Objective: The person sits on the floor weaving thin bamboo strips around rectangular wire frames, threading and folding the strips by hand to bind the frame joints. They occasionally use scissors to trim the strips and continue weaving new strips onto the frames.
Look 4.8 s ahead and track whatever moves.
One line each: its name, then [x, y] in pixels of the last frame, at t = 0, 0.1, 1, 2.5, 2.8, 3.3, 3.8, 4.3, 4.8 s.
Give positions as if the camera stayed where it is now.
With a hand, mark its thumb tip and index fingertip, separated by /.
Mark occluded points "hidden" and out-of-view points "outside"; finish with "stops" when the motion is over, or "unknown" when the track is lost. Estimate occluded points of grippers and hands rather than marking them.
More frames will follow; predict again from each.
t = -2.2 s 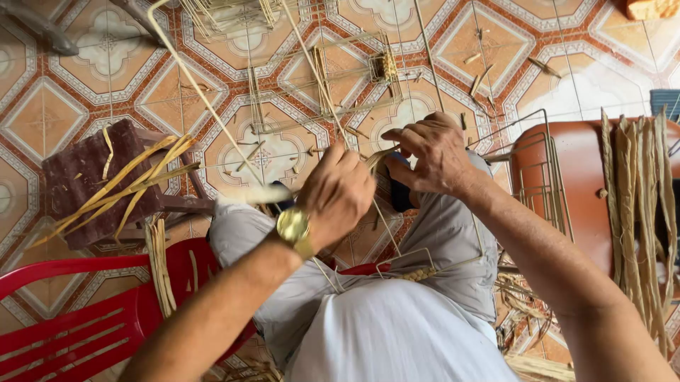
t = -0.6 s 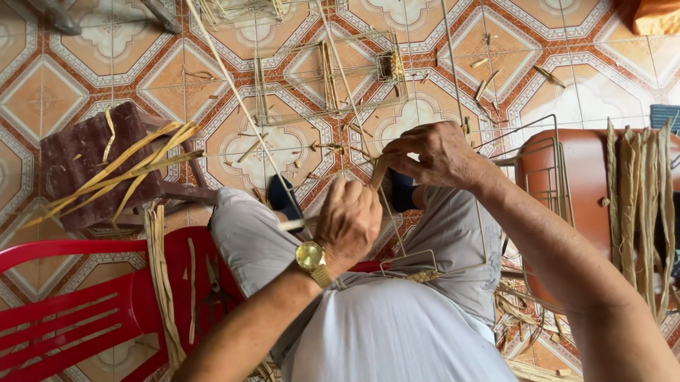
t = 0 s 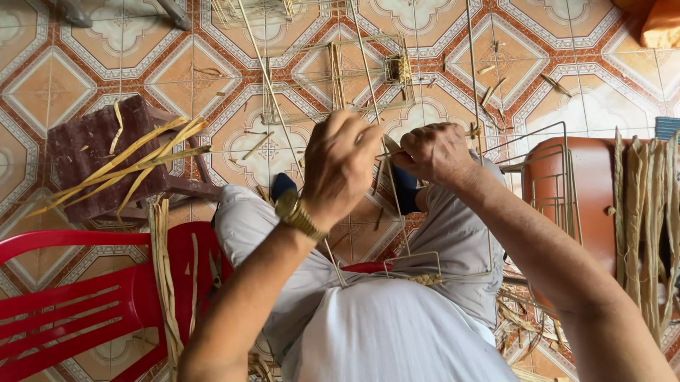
large rectangular wire frame: [380, 133] [382, 133] [382, 136] [378, 140] [357, 150] [365, 157] [372, 161] [373, 153] [371, 150]
pale bamboo strip: [385, 143] [385, 139] [385, 94] [352, 94] [320, 112] [332, 130] [357, 210] [354, 158] [344, 114]
left hand: [370, 137]/[376, 126] [391, 122]/[399, 112] [402, 138]/[391, 130] [367, 118]/[366, 110] [329, 120]/[340, 127] [338, 137]/[348, 144] [352, 206]/[361, 195] [351, 139]/[341, 130] [349, 118]/[351, 117]
right hand: [400, 147]/[418, 153] [398, 148]/[414, 154] [405, 157]/[409, 151] [382, 149]/[403, 150] [369, 168]/[364, 153] [374, 165]/[378, 153] [369, 177]/[379, 160] [368, 160]/[383, 161] [362, 168]/[375, 153]

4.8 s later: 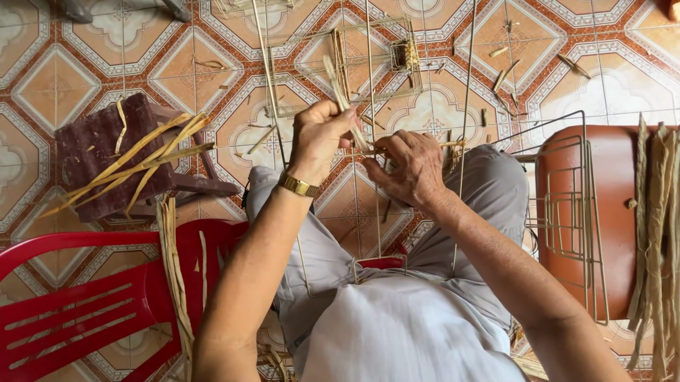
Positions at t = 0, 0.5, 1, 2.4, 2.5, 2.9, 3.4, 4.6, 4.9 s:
large rectangular wire frame: [375, 146] [380, 151] [383, 147] [384, 142] [383, 142] [384, 142] [384, 145] [391, 145] [390, 145]
pale bamboo strip: [346, 109] [360, 188] [345, 182] [354, 148] [357, 148] [352, 147] [352, 159] [340, 159] [365, 151]
left hand: [352, 113]/[354, 113] [358, 189]/[361, 189] [334, 182]/[343, 173] [351, 132]/[345, 128] [357, 121]/[356, 118] [351, 138]/[341, 132] [342, 175]/[337, 179] [341, 153]/[336, 145] [343, 157]/[347, 147]
right hand: [366, 166]/[379, 150] [376, 161]/[392, 144] [365, 159]/[380, 151] [359, 156]/[374, 153] [358, 157]/[373, 155] [358, 158]/[371, 154] [353, 166]/[372, 155] [351, 159]/[385, 160] [353, 159]/[383, 159]

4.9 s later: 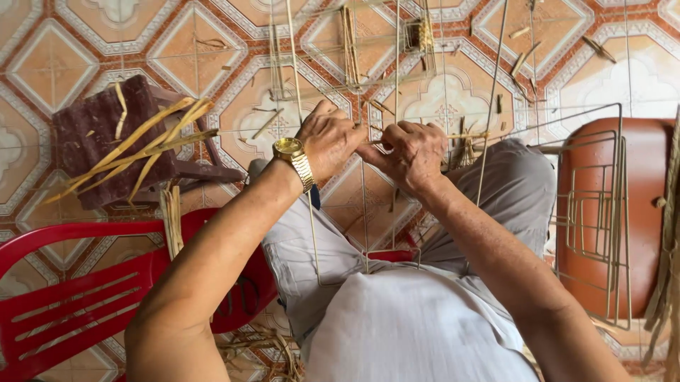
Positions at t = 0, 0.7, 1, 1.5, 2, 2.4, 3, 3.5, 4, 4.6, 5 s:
large rectangular wire frame: [396, 136] [362, 130] [357, 125] [344, 126] [368, 124] [327, 126] [360, 119] [368, 128] [375, 134] [378, 134] [379, 138]
pale bamboo strip: [370, 142] [344, 137] [324, 143] [312, 146] [317, 124] [289, 134] [316, 128] [322, 136] [331, 134] hidden hidden
flat pale bamboo strip: [210, 242] [210, 242] [210, 242] [210, 242] [210, 242] [203, 253] [213, 248] [181, 183] [242, 156] [251, 150] [259, 166]
left hand: [347, 148]/[351, 137] [334, 149]/[328, 153] [321, 162]/[314, 150] [302, 148]/[298, 149] [320, 153]/[313, 133] [202, 255]/[200, 252] [211, 256]/[209, 261] [194, 184]/[187, 174] [246, 151]/[243, 151] [262, 143]/[257, 140] [270, 179]/[269, 178]
right hand: [358, 151]/[388, 150] [346, 150]/[372, 144] [318, 152]/[351, 147] [317, 153]/[331, 142] [338, 134]/[328, 127] [303, 138]/[307, 132] [333, 130]/[333, 124] [333, 148]/[329, 142] [342, 147]/[335, 136] [338, 143]/[337, 134] [339, 147]/[341, 143]

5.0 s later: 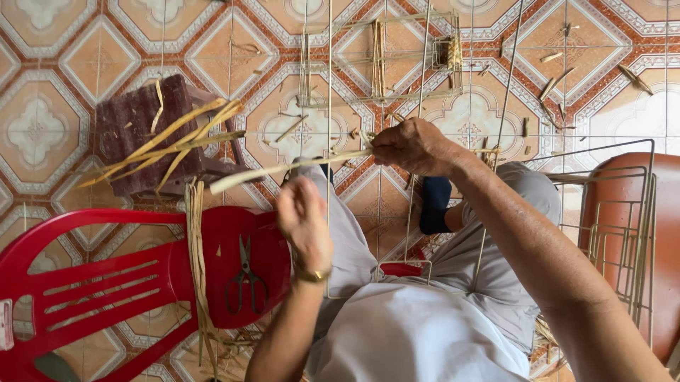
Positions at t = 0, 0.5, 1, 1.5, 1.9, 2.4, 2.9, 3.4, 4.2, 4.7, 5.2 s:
large rectangular wire frame: [416, 151] [422, 150] [419, 151] [421, 151] [427, 155] [426, 157] [431, 155] [433, 157] stops
flat pale bamboo strip: [292, 167] [285, 176] [312, 187] [355, 195] [358, 211] [355, 205] [351, 204] [397, 111] [394, 63] [349, 129] [361, 167]
left hand: [305, 181]/[303, 180] [368, 161]/[371, 164] [367, 178]/[365, 165] [350, 204]/[353, 202] [305, 167]/[307, 161] [362, 139]/[370, 136] [348, 176]/[365, 167] [324, 113]/[321, 104] [384, 132]/[379, 118] [375, 126]/[374, 126] [375, 135]/[377, 130]
right hand: [375, 156]/[376, 151] [374, 148]/[377, 152] [369, 160]/[376, 154] [372, 158]/[377, 149] [375, 161]/[381, 152] [375, 167]/[381, 159] [377, 164]/[382, 159] [376, 155]/[390, 164] [380, 160]/[395, 151] [386, 159]/[383, 142] [385, 163]/[382, 152]

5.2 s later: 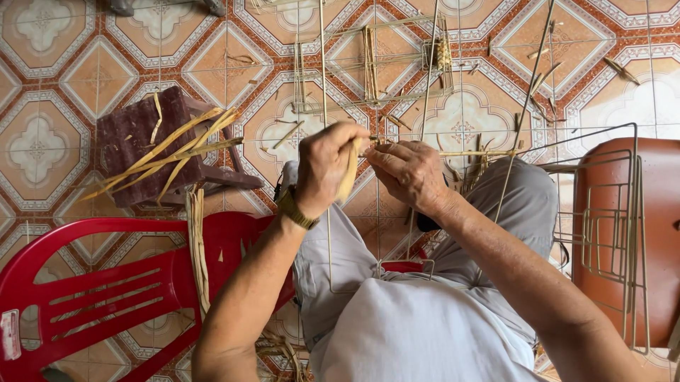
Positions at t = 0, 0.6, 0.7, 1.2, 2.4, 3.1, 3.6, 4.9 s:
flat pale bamboo strip: [350, 170] [345, 228] [346, 232] [349, 229] [303, 95] [339, 167] [313, 197] [343, 174]
left hand: [360, 138]/[362, 133] [354, 188]/[358, 179] [351, 192]/[358, 183] [348, 193]/[348, 188] [339, 126]/[333, 135] [347, 176]/[340, 184] [333, 207]/[331, 208] [340, 202]/[331, 197]
right hand: [372, 164]/[369, 154] [372, 157]/[373, 148] [370, 159]/[371, 150] [363, 169]/[367, 157] [363, 157]/[363, 148] [361, 150]/[364, 150] [340, 168]/[355, 161] [353, 155]/[365, 147]

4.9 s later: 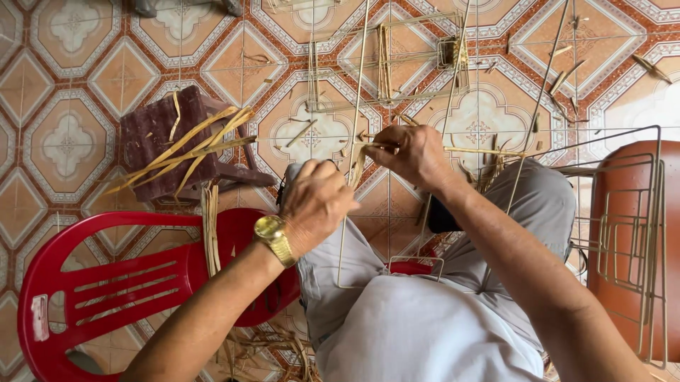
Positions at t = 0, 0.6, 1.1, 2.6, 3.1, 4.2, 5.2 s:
large rectangular wire frame: [438, 149] [434, 144] [431, 136] [425, 135] [426, 134] [423, 135] [419, 139]
flat pale bamboo strip: [356, 172] [358, 109] [353, 147] [346, 97] [343, 141] [351, 93] [334, 122]
left hand: [353, 200]/[344, 195] [349, 131]/[359, 136] [344, 164]/[342, 167] [324, 104]/[331, 101] [349, 148]/[341, 142] [334, 115]/[353, 111] [328, 124]/[327, 114]
right hand: [366, 153]/[378, 145] [363, 149]/[375, 143] [375, 130]/[370, 129] [358, 122]/[354, 132] [360, 130]/[355, 134] [348, 140]/[349, 137] [345, 134]/[348, 138]

